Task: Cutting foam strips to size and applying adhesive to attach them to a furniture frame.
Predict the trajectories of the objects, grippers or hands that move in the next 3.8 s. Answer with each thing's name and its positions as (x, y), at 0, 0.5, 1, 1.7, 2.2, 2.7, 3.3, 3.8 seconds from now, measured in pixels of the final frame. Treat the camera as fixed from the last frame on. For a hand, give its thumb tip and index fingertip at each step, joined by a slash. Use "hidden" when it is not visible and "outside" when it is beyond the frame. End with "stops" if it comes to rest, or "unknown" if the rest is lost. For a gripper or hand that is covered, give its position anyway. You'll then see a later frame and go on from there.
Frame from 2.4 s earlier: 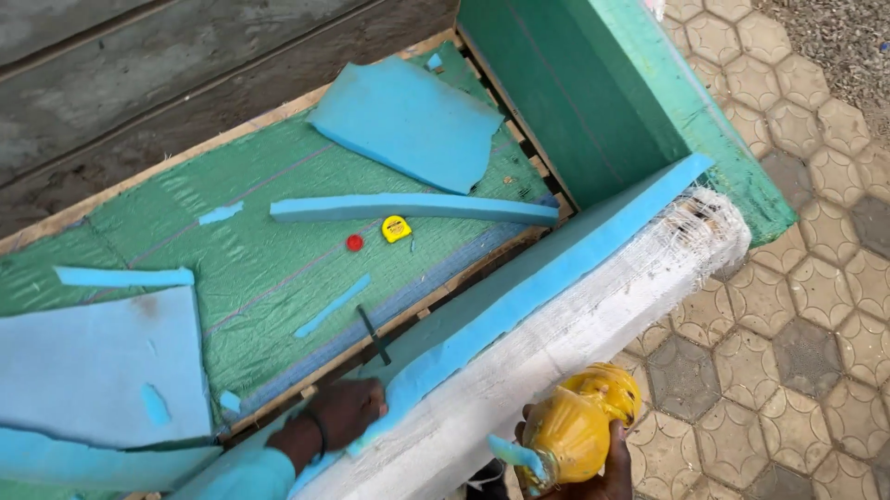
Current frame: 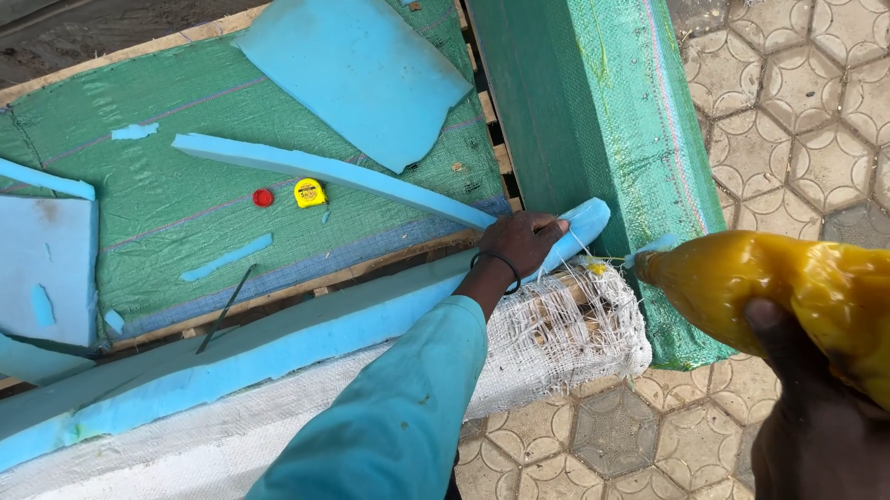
yellow plastic glue bottle: (793, 296) (735, 317) (684, 268) (628, 306) (620, 340) (493, 342) (478, 378) (420, 378)
long blue foam sheet: (285, 340) (290, 341) (291, 341) (287, 344) (283, 341) (278, 343) (255, 354) (230, 359)
left hand: (563, 217)/(561, 215) (562, 225)/(559, 231) (556, 242)/(552, 229) (511, 257)/(506, 264) (460, 289)/(462, 270) (457, 278)/(445, 293) (383, 301)/(374, 310) (370, 303)/(381, 304)
right hand: (744, 403)/(853, 396) (669, 310)/(779, 271) (606, 266)/(657, 245) (545, 298)/(611, 271) (537, 327)/(611, 303) (442, 330)/(523, 304) (404, 361)/(486, 332) (366, 365)/(448, 342)

